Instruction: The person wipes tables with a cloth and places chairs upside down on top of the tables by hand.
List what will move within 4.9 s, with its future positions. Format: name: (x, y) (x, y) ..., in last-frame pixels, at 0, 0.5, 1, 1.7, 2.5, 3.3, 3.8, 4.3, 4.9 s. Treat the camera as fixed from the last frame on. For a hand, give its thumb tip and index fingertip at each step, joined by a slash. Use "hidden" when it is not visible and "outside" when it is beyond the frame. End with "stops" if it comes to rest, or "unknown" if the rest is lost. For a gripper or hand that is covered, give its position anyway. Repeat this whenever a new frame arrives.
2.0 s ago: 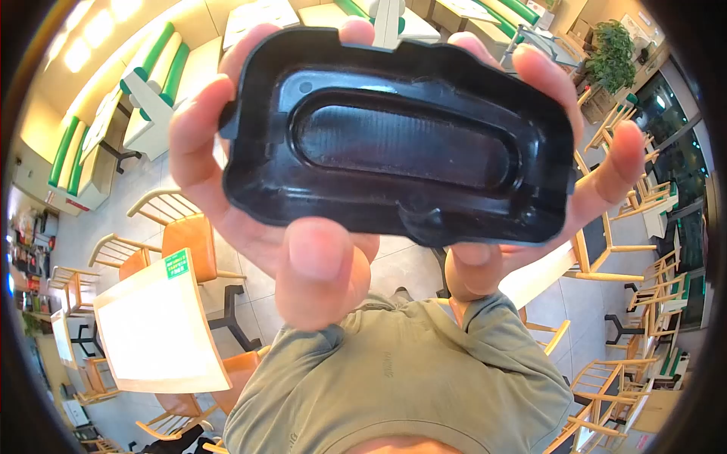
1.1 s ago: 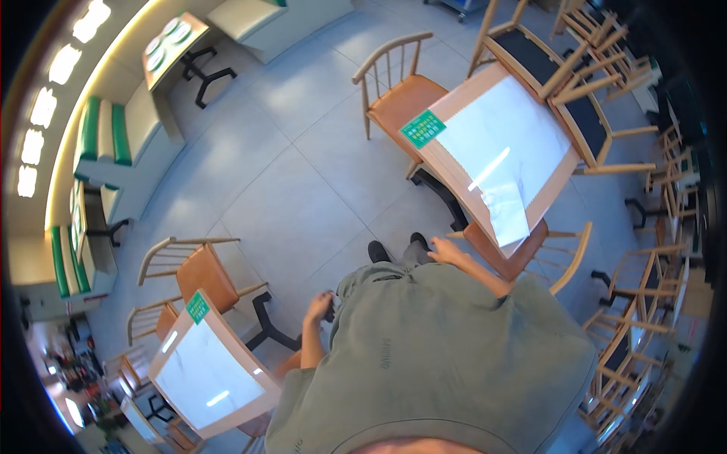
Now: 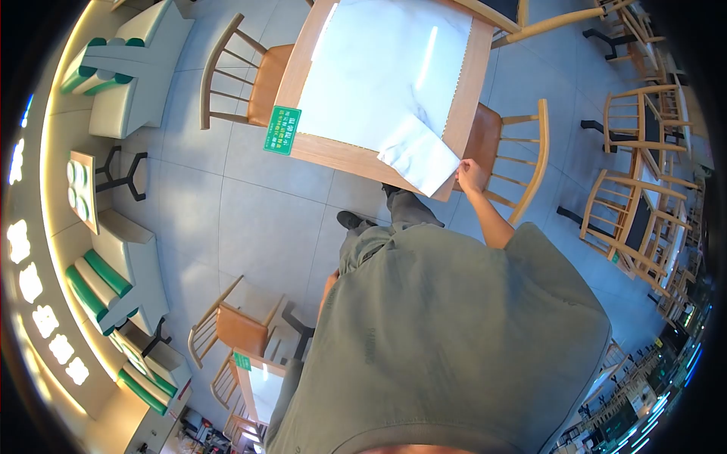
white cloth: (419, 155) (418, 156) (418, 156) (418, 155) (455, 121) (420, 163) (439, 140) (461, 66) (473, 32)
left hand: (346, 269)/(337, 263) (348, 268)/(340, 261) (346, 267)/(340, 265) (335, 261)/(332, 256) (416, 126)/(426, 122) (416, 171)/(424, 151) (431, 158)/(438, 139) (459, 80)/(463, 65) (471, 34)/(471, 21)
right hand: (460, 163)/(460, 165) (446, 166)/(460, 161) (446, 165)/(459, 161) (447, 165)/(459, 163) (472, 150)/(476, 145) (421, 170)/(428, 152) (439, 155)/(448, 138) (465, 76)/(470, 63) (476, 31)/(482, 21)

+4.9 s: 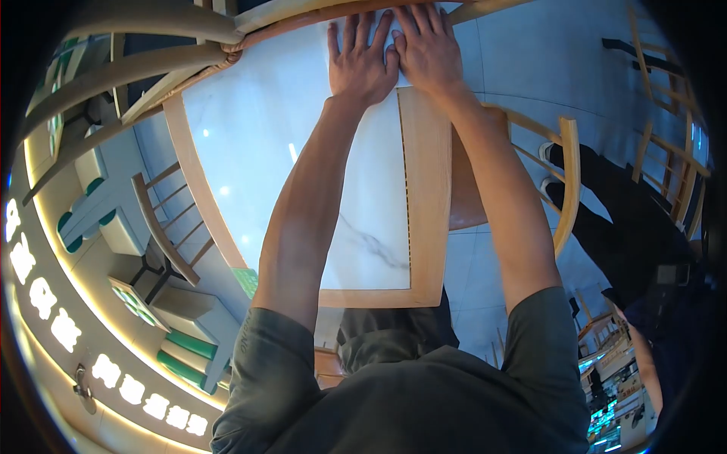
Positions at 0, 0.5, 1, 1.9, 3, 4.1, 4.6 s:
white cloth: (392, 45) (387, 75) (353, 210) (294, 267) (189, 147) (243, 280) (246, 285)
left hand: (393, 43)/(382, 9) (388, 76)/(374, 41) (363, 227)/(350, 202) (300, 273)/(283, 256) (187, 155)/(173, 146) (253, 286)/(238, 280) (258, 288)/(242, 284)
right hand: (400, 32)/(403, 0) (394, 62)/(390, 29) (366, 210)/(356, 187) (301, 259)/(283, 245) (192, 135)/(177, 123) (247, 278)/(231, 272) (250, 284)/(234, 279)

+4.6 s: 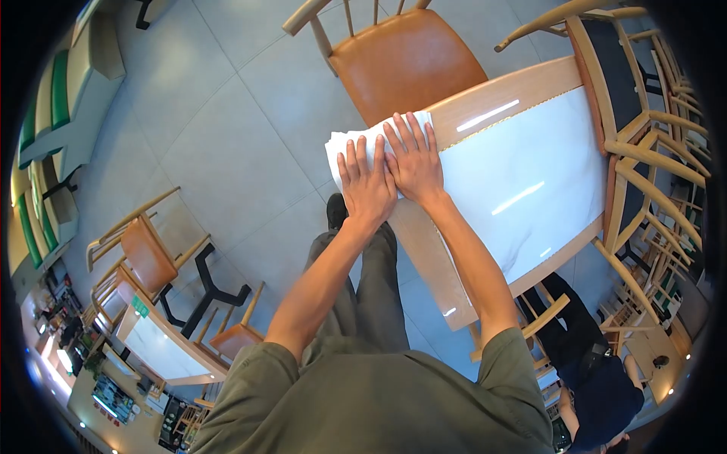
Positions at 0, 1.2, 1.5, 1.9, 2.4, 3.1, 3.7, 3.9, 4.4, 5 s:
white cloth: (379, 145) (520, 76) (526, 75) (536, 76) (538, 74) (452, 111) (435, 206) (425, 244) (419, 281) (361, 325)
wooden chair with brown seat: (528, 316) (528, 316) (528, 316) (528, 316) (528, 316) (528, 316) (528, 316) (528, 316) (528, 316) (502, 297)
left hand: (388, 169)/(380, 139) (524, 74)/(516, 67) (530, 69)/(519, 70) (539, 63)/(528, 70) (542, 61)/(530, 69) (441, 128)/(433, 104) (422, 223)/(423, 190) (397, 237)/(364, 209) (390, 281)/(384, 271) (343, 339)/(350, 324)
right hand: (389, 154)/(387, 124) (525, 62)/(524, 58) (531, 57)/(529, 57) (539, 55)/(538, 60) (540, 55)/(539, 60) (445, 114)/(448, 91) (433, 219)/(451, 197) (435, 252)/(456, 237) (460, 333)/(471, 329) (512, 332)/(514, 331)

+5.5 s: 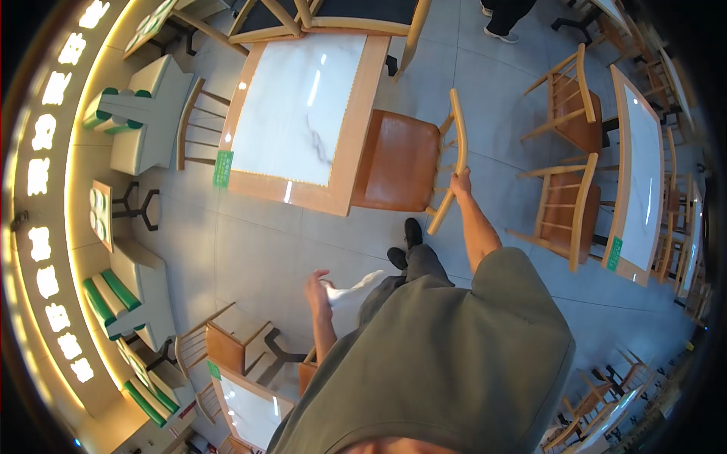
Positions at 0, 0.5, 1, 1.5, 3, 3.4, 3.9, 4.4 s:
white cloth: (350, 291) (384, 278) (421, 251) (521, 188) (459, 197) (442, 211) (447, 251) (466, 253)
wooden chair with brown seat: (404, 162) (399, 161) (399, 161) (399, 161) (392, 165) (379, 190) (382, 251) (395, 308)
left hand: (316, 274)/(324, 272) (348, 263)/(357, 261) (394, 246)/(404, 242) (442, 191)/(437, 194) (474, 321)/(475, 314) (448, 303)/(450, 297) (430, 315)/(436, 306) (415, 398)/(414, 390)
right hand: (453, 172)/(466, 166) (412, 227)/(412, 219) (413, 249)/(412, 239) (527, 152)/(526, 173) (440, 214)/(431, 211) (420, 226)/(401, 228) (420, 266)/(409, 261) (430, 265)/(417, 252)

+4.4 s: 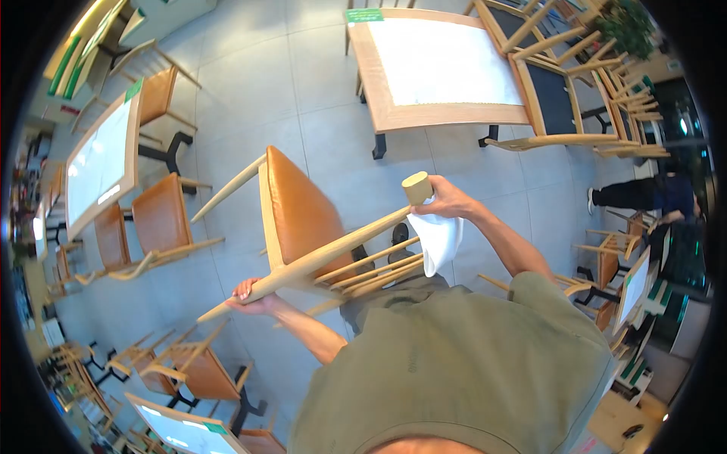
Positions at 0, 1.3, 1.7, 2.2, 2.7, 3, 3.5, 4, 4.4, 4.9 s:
white cloth: (437, 238) (459, 211) (464, 208) (485, 193) (577, 132) (557, 151) (546, 160) (542, 157) (542, 147) (534, 144)
wooden chair with brown seat: (307, 221) (404, 109) (420, 109) (433, 107) (466, 101) (463, 107) (458, 109) (455, 110) (455, 107) (449, 100)
left hand: (226, 302)/(234, 294) (563, 125)/(552, 125) (565, 129)/(559, 128) (554, 132)/(549, 131) (555, 146)/(551, 139) (535, 158)/(530, 146) (437, 152)/(429, 145) (427, 148)/(426, 142) (436, 149)/(436, 142) (431, 129)/(434, 123)
right hand: (411, 211)/(409, 195) (472, 178)/(468, 185) (477, 179)/(472, 184) (496, 167)/(497, 176) (564, 116)/(565, 113) (559, 132)/(560, 137) (555, 143)/(555, 148) (556, 142)/(555, 148) (556, 130)/(555, 137) (556, 130)/(552, 137)

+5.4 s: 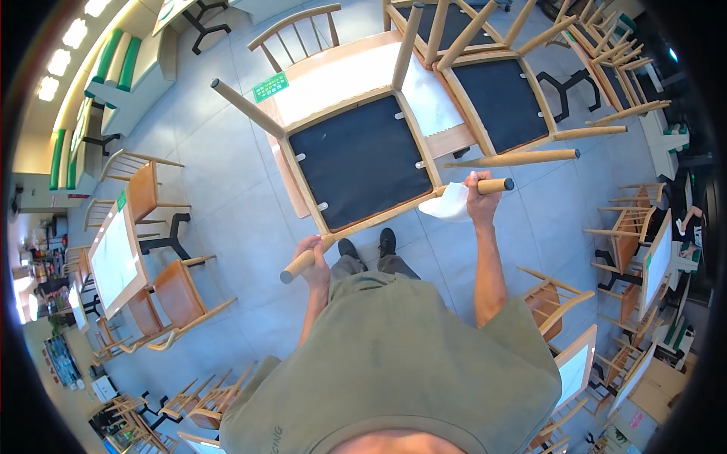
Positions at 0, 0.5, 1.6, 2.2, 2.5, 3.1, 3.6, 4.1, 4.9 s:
white cloth: (448, 202) (443, 208) (293, 180) (242, 128) (239, 107) (247, 64) (237, 66) (237, 63) (226, 37)
wooden chair with brown seat: (360, 162) (355, 163) (351, 139) stops
wooden chair with brown seat: (298, 41) (298, 41) (298, 41) (298, 41) (298, 41) (299, 50) (305, 48) (305, 54) (289, 37)
left hand: (318, 243)/(318, 237) (320, 259)/(315, 238) (210, 261)/(213, 264) (178, 180)/(181, 183) (170, 112)/(172, 115) (194, 61)/(195, 64) (246, 5)/(247, 8) (268, 11)/(276, 12) (258, 23)/(263, 28)
right hand: (471, 172)/(471, 180) (472, 177)/(481, 176) (260, 173)/(271, 169) (240, 105)/(249, 109) (245, 85)/(251, 91) (260, 45)/(263, 54) (257, 51)/(262, 58) (257, 52)/(261, 57) (252, 26)/(254, 31)

